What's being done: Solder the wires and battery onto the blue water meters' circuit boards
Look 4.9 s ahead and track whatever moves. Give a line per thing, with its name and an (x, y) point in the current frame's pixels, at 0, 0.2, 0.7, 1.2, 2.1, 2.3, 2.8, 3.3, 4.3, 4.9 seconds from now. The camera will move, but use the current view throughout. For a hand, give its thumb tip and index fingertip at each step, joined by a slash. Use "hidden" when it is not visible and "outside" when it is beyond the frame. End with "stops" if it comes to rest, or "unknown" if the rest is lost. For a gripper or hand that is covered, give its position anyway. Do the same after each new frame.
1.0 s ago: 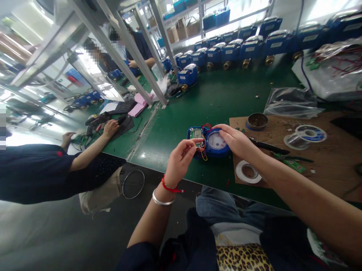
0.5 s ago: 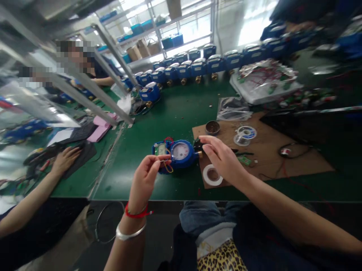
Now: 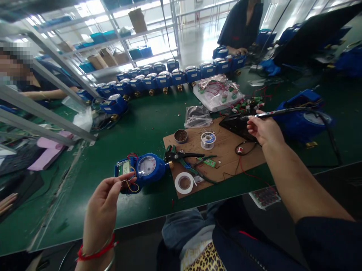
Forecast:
black soldering iron: (262, 116) (269, 114) (233, 147) (196, 158) (241, 146) (208, 146) (211, 139) (207, 154) (209, 162) (207, 162)
wire stripper with green and black handles: (181, 157) (181, 157) (181, 157) (179, 153) (228, 142) (235, 145) stops

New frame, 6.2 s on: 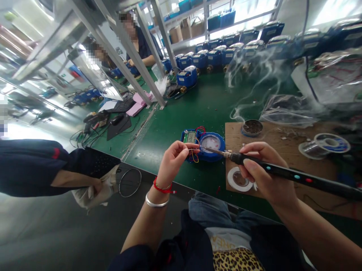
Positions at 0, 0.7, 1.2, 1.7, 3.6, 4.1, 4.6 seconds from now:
black soldering iron: (271, 169) (258, 168) (257, 168) (259, 169) hidden hidden hidden
left hand: (189, 149)/(187, 153) (190, 151)/(188, 155) (190, 151)/(188, 154) (190, 150)/(188, 154) (197, 149)/(192, 143) (192, 150)/(193, 146) (194, 146)/(193, 147)
right hand: (243, 161)/(242, 154) (229, 161)/(229, 156) (228, 161)/(228, 157) (231, 162)/(230, 156) outside unknown

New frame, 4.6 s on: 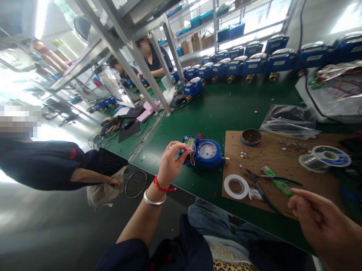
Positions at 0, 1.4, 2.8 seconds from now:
right hand: (294, 202)/(295, 192) (290, 197)/(286, 189) (289, 197)/(286, 189)

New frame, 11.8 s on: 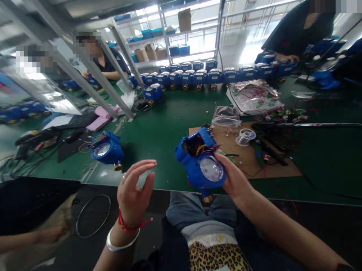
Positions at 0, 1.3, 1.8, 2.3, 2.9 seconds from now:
blue water meter: (201, 161) (178, 168) (175, 166) (176, 167) (181, 164)
left hand: (152, 174)/(154, 167) (167, 158)/(175, 152) (162, 158)/(157, 151) (170, 158)/(170, 157) (178, 161)/(178, 157)
right hand: (215, 153)/(210, 154) (182, 159)/(181, 146) (184, 161)/(180, 148) (177, 164)/(179, 151) (184, 156)/(187, 143)

